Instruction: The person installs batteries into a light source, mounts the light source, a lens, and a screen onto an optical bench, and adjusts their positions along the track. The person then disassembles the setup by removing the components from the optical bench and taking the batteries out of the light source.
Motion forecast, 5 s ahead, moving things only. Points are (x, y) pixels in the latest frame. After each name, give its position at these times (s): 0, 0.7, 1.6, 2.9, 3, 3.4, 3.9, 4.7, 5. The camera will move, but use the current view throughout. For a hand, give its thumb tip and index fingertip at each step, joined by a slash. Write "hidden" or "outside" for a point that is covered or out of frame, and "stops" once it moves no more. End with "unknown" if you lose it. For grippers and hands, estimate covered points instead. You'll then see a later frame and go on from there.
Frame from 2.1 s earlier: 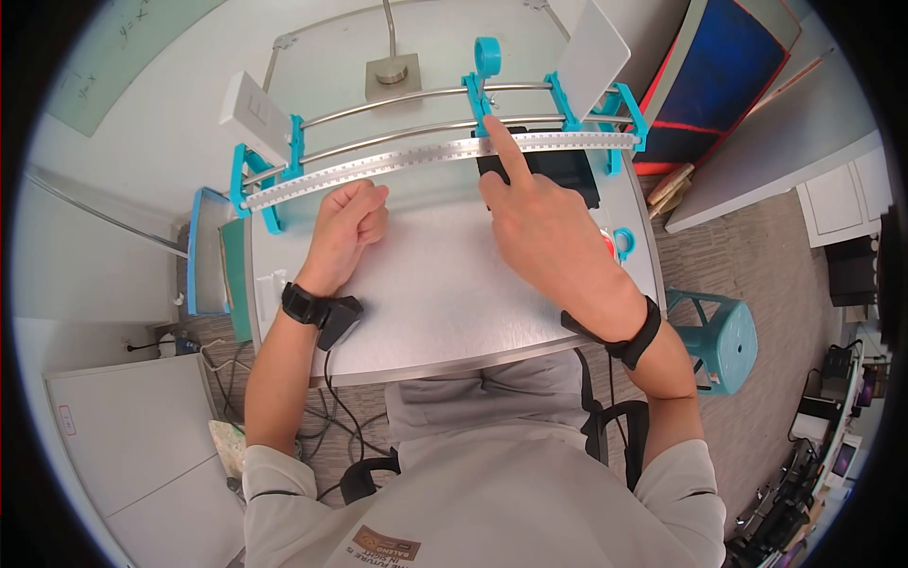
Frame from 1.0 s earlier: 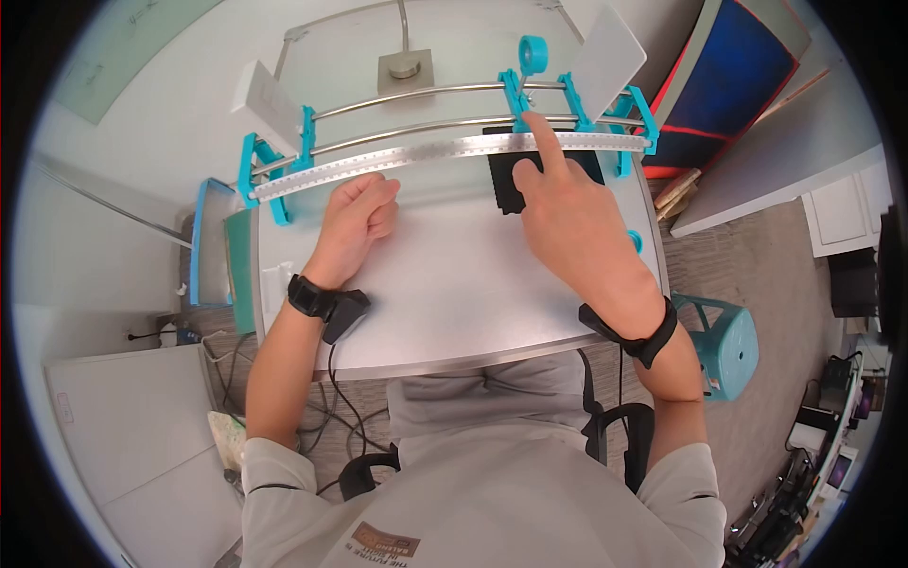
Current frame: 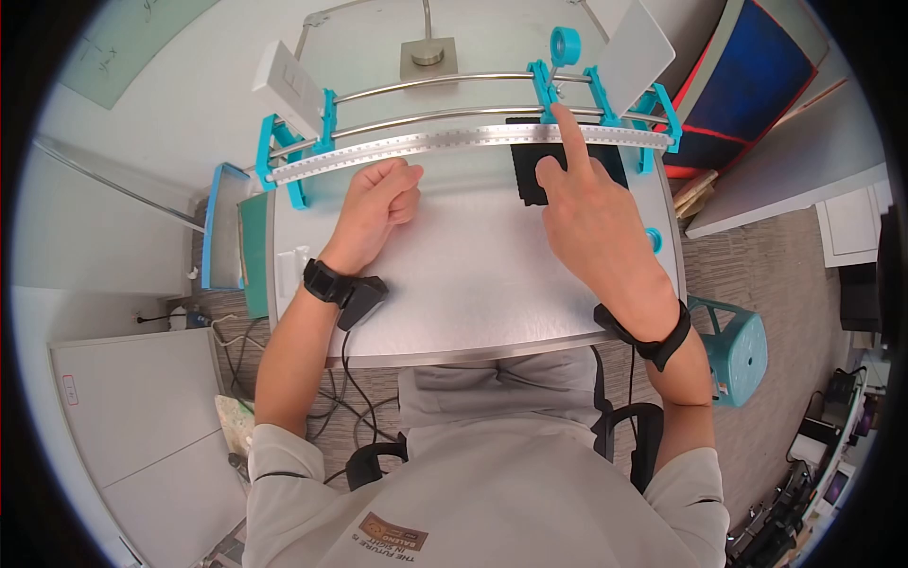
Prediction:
white box light source on slider mount: (288, 88) (288, 88) (288, 88) (304, 86) (311, 84) (348, 72) (399, 60) (433, 54) (446, 52)
left hand: (416, 168)/(387, 195) (416, 168)/(388, 195) (343, 204)/(335, 210) (339, 148)/(316, 70) (347, 147)/(326, 69) (378, 136)/(365, 68) (425, 127)/(407, 51) (457, 124)/(436, 55) (474, 124)/(456, 62)
right hand: (565, 196)/(565, 189) (566, 198)/(565, 193) (658, 202)/(658, 182) (667, 174)/(665, 117) stops

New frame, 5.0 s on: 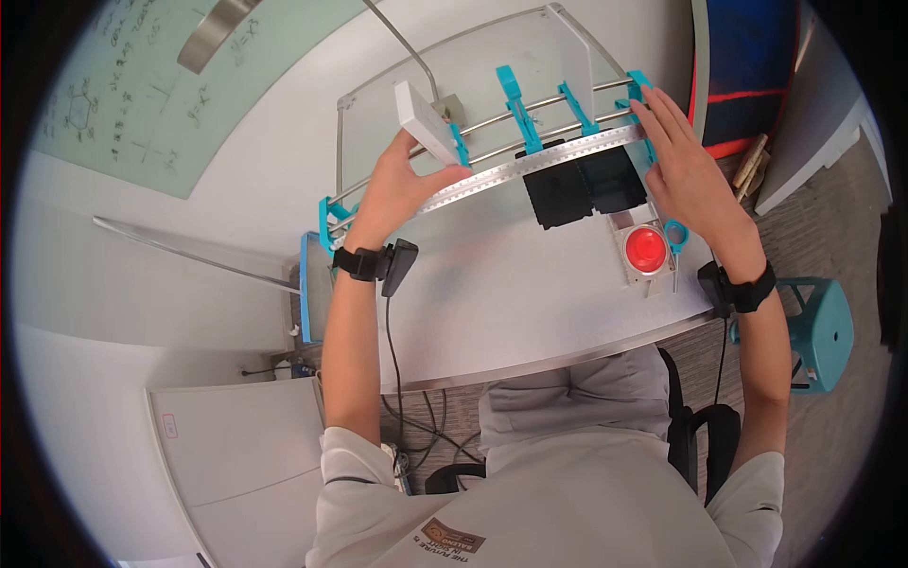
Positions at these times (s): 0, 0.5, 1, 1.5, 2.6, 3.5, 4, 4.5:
white box light source on slider mount: (427, 124) (429, 121) (423, 126) (405, 134) (359, 162) (338, 174) stops
left hand: (468, 174)/(444, 125) (469, 172)/(444, 124) (459, 177)/(434, 123) (446, 181)/(420, 135) (395, 204)/(368, 154) (373, 216)/(351, 170) (292, 212)/(293, 177) (280, 223)/(281, 210)
right hand: (664, 160)/(640, 106) (663, 160)/(639, 105) (663, 161)/(641, 107) (663, 160)/(640, 105) (665, 161)/(637, 102) (663, 162)/(635, 105) (663, 159)/(636, 101) (570, 213)/(540, 190)

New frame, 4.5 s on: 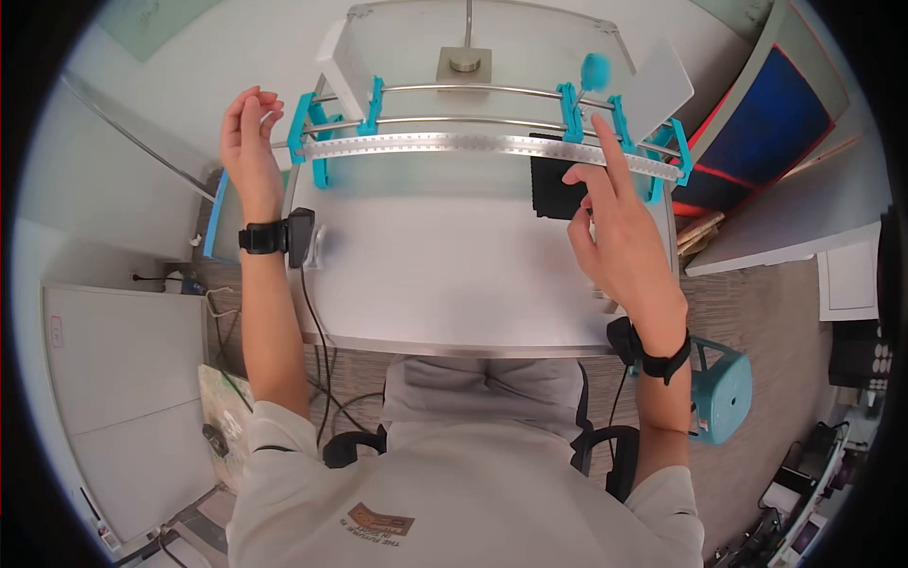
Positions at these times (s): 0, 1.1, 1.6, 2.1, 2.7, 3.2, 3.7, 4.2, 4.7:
teal ring lens on slider mount: (594, 75) (564, 69) (546, 66) (527, 63) (521, 61) stops
left hand: (250, 101)/(257, 87) (252, 108)/(258, 97) (251, 108)/(258, 97) (251, 106)/(259, 96) (251, 105)/(258, 95) (250, 106)/(257, 96) (245, 106)/(254, 96) (180, 125)/(206, 138) (487, 230)/(478, 231)
right hand: (592, 215)/(579, 182) (546, 225)/(537, 202) (533, 223)/(523, 201) (518, 218)/(508, 196) (513, 216)/(505, 200) (509, 217)/(500, 199) (540, 307)/(527, 282) (640, 292)/(656, 269) (628, 293)/(645, 261)

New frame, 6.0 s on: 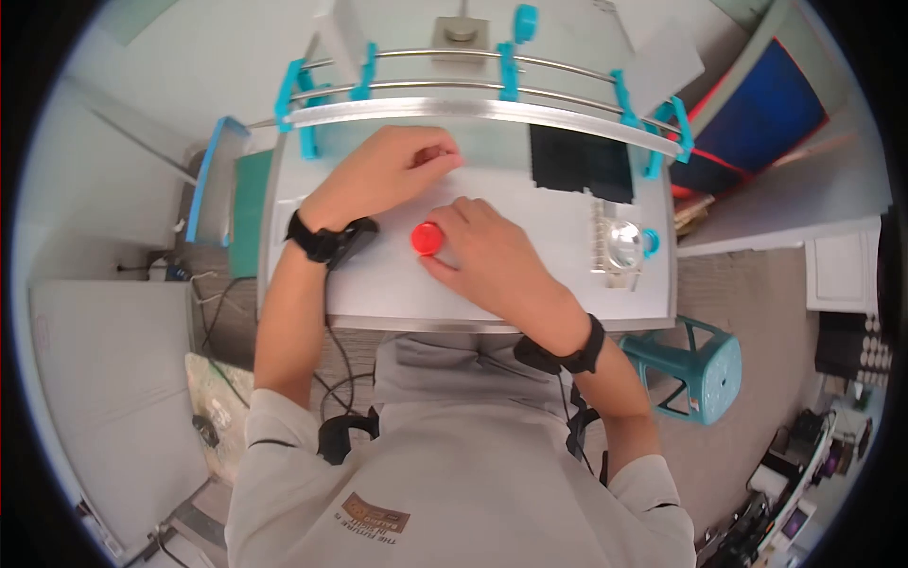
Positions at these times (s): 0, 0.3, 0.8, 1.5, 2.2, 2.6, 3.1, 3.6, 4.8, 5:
clear lens in rectangular plastic frame: (620, 244) (620, 244) (620, 244) (613, 259) (606, 251) (600, 247) (592, 243) stops
left hand: (455, 167)/(448, 163) (450, 164)/(442, 163) (424, 172)/(426, 167) (431, 184)/(430, 175) (431, 177)/(429, 172) (431, 179)/(428, 172) (413, 268)/(439, 229) (421, 265)/(437, 234) (421, 268)/(444, 226) (434, 248)/(444, 221)
right hand: (433, 258)/(438, 226) (523, 275)/(539, 236) (608, 268)/(662, 255) (628, 296)/(640, 296) (629, 293)/(631, 276) (595, 302)/(619, 291) (574, 297)/(601, 284) (576, 295)/(603, 284) (578, 299)/(603, 286) (631, 295)/(646, 290)

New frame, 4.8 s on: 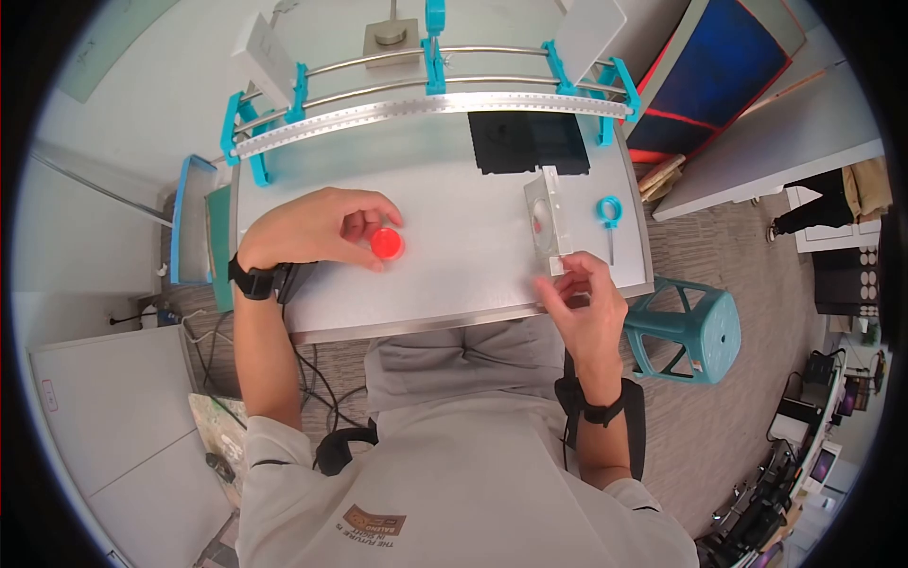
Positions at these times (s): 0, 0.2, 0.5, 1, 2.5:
teal ring lens with metal stem: (609, 210) (609, 210) (609, 210) (623, 211) (471, 232)
left hand: (376, 273)/(394, 229) (384, 252)/(392, 223) (360, 166)/(362, 162) (368, 159)/(365, 159) (366, 163)/(369, 164)
right hand: (542, 279)/(566, 262) (598, 266)/(613, 258) (619, 248)/(629, 250) (626, 249)/(632, 254) (482, 283)/(472, 304)

